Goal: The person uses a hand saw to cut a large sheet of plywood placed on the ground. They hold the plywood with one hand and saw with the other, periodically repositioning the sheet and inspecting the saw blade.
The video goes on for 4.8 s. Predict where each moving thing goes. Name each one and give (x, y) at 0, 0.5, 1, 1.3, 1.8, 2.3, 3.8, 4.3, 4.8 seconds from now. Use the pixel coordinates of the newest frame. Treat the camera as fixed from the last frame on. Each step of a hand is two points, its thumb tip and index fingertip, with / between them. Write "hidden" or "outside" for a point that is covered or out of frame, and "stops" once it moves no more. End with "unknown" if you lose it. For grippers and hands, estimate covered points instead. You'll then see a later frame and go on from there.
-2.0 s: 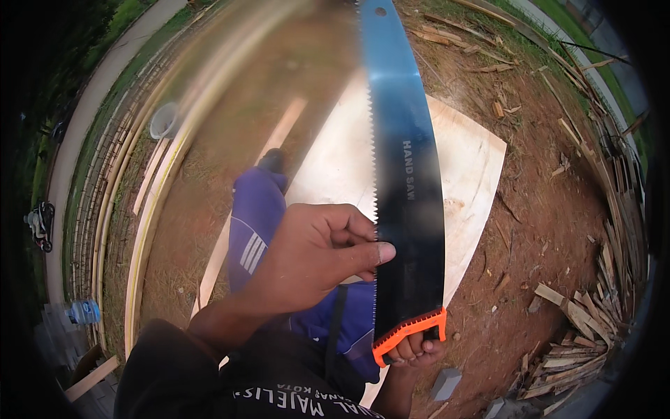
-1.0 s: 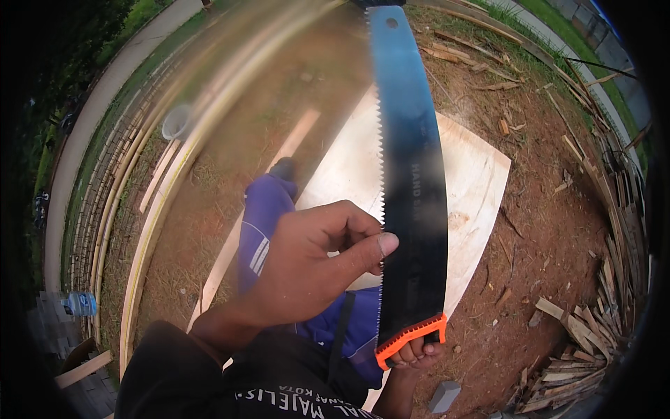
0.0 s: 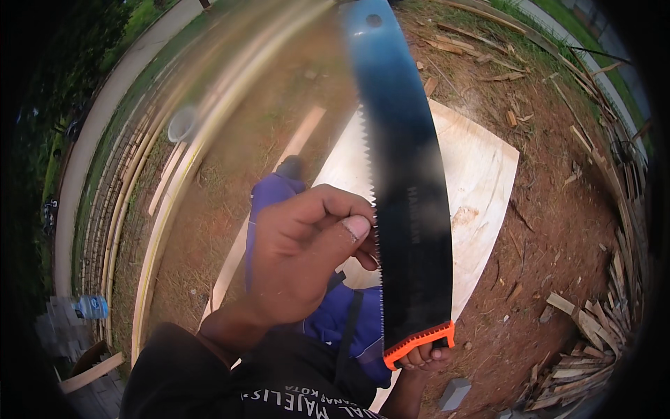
left hand: (358, 225)/(373, 221) (358, 224)/(376, 216) (362, 230)/(379, 214) (363, 233)/(375, 213) (371, 239)/(381, 216) (368, 238)/(376, 218) (377, 230)/(373, 225) stops
right hand: (438, 353)/(431, 360) (440, 353)/(432, 360) (442, 352)/(434, 360) (442, 352)/(434, 359) (441, 349)/(433, 357) (439, 349)/(432, 356) (437, 349)/(431, 354) (436, 349)/(429, 352) (436, 344)/(433, 329)

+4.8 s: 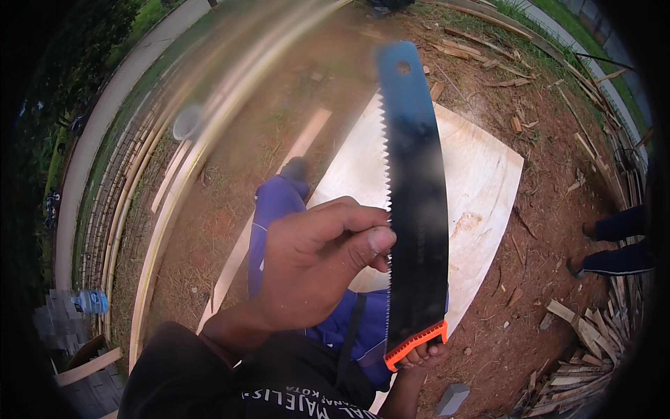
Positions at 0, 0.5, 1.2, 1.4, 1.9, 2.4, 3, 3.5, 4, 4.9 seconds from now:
hand saw with orange handle: (420, 236) (404, 219) (338, 256) (339, 258) (344, 253) (418, 242) (417, 261) (411, 264) (420, 258) (413, 253)
left hand: (383, 239)/(392, 223) (361, 215)/(372, 193) (330, 235)/(359, 206) (294, 240)/(361, 210) (308, 222)/(364, 207) (355, 217)/(347, 191) (279, 249)/(265, 244) (273, 249)/(267, 249) (259, 246)/(254, 245) (255, 227)/(254, 220)
right hand: (436, 349)/(434, 334) (427, 356)/(423, 347) (431, 365)/(434, 353) (429, 360)/(431, 351) (421, 354)/(426, 348) (416, 327)/(414, 324) (433, 283)/(431, 291) (434, 283)/(428, 288) (429, 277)/(418, 283) (416, 274)/(407, 275)

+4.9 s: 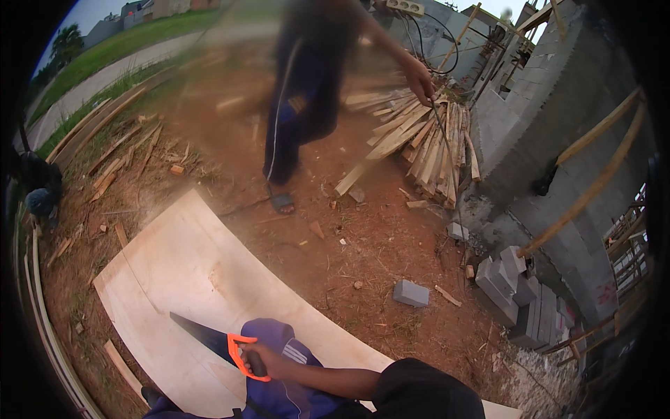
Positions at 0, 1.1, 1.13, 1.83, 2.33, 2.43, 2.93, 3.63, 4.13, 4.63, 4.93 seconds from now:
hand saw with orange handle: (222, 345) (211, 348) (207, 350) (191, 351) (179, 356) (167, 341) (158, 324) (165, 333) (155, 317) stops
large plywood sheet: (225, 309) (225, 309) (225, 309) (225, 309) (192, 353) (189, 351) (184, 352) (171, 349) stops
left hand: outside (187, 386)/(181, 379) (188, 384)/(182, 377) (162, 354)/(154, 349) (174, 369)/(166, 378) (174, 365)/(166, 374) (169, 366)/(157, 377) (225, 357)/(200, 348) (231, 357)/(203, 347) (228, 357)/(200, 345) (234, 357)/(204, 345)
right hand: (241, 347)/(242, 355) (232, 365)/(240, 370) (230, 367)/(238, 372) (211, 368)/(217, 375) (196, 374)/(201, 382) (181, 352)/(186, 360) (169, 334)/(171, 339) (177, 348)/(178, 351) (165, 328)/(169, 333) stops

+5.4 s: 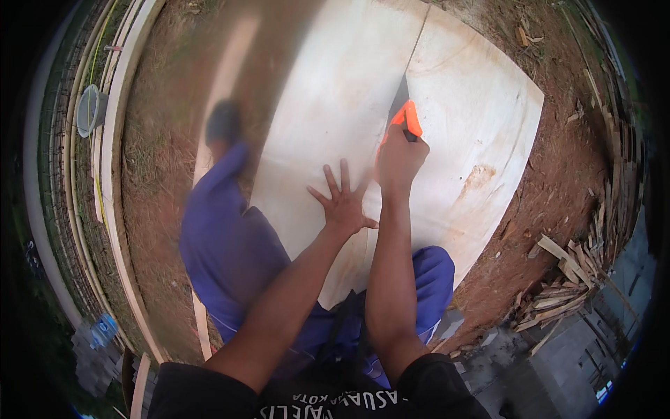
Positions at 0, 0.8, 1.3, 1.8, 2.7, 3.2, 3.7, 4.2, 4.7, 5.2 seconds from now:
hand saw with orange handle: (401, 111) (385, 128) (400, 114) (401, 121) (400, 122) (396, 153) (389, 201) (389, 201) (393, 153) (397, 131)
left hand: (370, 204)/(368, 171) (362, 203)/(359, 170) (367, 208)/(367, 170) (369, 214)/(365, 171) (371, 222)/(366, 169) (365, 216)/(363, 166) (368, 216)/(365, 165) (365, 197)/(365, 164) (369, 205)/(369, 169) (367, 199)/(372, 170)
right hand: (391, 136)/(387, 143) (376, 162)/(372, 172) (392, 134)/(389, 148) (384, 155)/(380, 158) (390, 146)/(388, 158) (384, 186)/(377, 176) (375, 249)/(380, 220) (377, 248)/(380, 222) (386, 181)/(379, 186) (385, 160)/(380, 163)

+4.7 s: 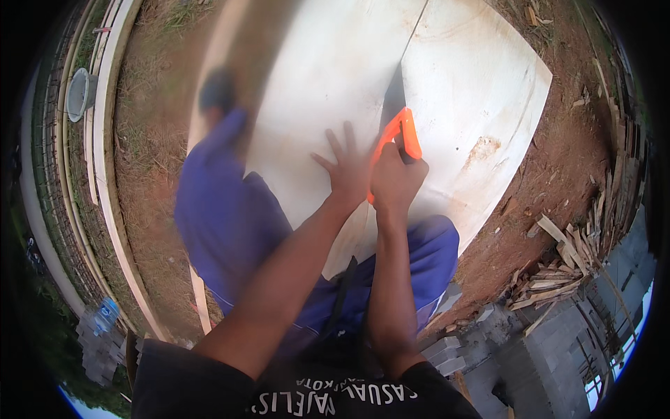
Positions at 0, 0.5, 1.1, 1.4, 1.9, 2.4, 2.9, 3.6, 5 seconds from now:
hand saw with orange handle: (396, 120) (395, 101) (399, 118) (407, 117) (406, 121) (389, 117) (388, 123) (423, 185) (423, 185)
large plywood sheet: (364, 136) (364, 136) (364, 136) (364, 136) (364, 136) (364, 136) (337, 219) (332, 230) (319, 214)
left hand: (370, 173)/(371, 136) (369, 167)/(374, 136) (372, 184)/(370, 141) (338, 200)/(333, 164) (341, 238)/(354, 218) (337, 237)/(328, 219) (255, 252)/(235, 248) (246, 259)/(238, 255) (239, 244)/(232, 251)
right hand: (390, 147)/(383, 152) (389, 125)/(384, 128) (387, 130)/(383, 143) (385, 122)/(380, 131) (404, 122)/(397, 128) (411, 130)/(407, 140) (402, 131)/(399, 135) (289, 368)/(293, 369) (249, 329)/(246, 326)

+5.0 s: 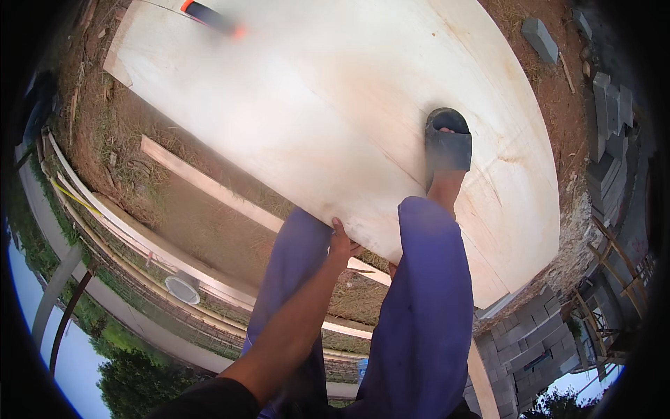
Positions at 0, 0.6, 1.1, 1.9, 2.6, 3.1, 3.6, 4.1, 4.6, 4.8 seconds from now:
hand saw with orange handle: (211, 18) (211, 18) (211, 18) (194, 49) (197, 36) (214, 29) (212, 35) (223, 93) (237, 97) (187, 45)
large plywood sheet: (356, 120) (407, 137) (377, 122) (322, 102) (281, 61) (308, 58) (319, 76) (318, 74) (314, 82) (314, 68)
left hand: (334, 215)/(347, 225) (331, 205)/(342, 212) (326, 204)/(330, 209) (349, 192)/(346, 202) (302, 143)/(287, 173) (316, 185)/(314, 187) (321, 175)/(305, 193) (308, 163)/(310, 180) (310, 164)/(305, 179) (311, 157)/(311, 172)
right hand: (430, 269)/(430, 268) (420, 258)/(417, 259) (483, 232)/(482, 231) (212, 43)/(224, 29) (220, 23)/(223, 29) (233, 46)/(236, 45) (233, 50)/(245, 51) (260, 80)/(273, 85) (277, 82)/(293, 92) (215, 42)/(230, 47)

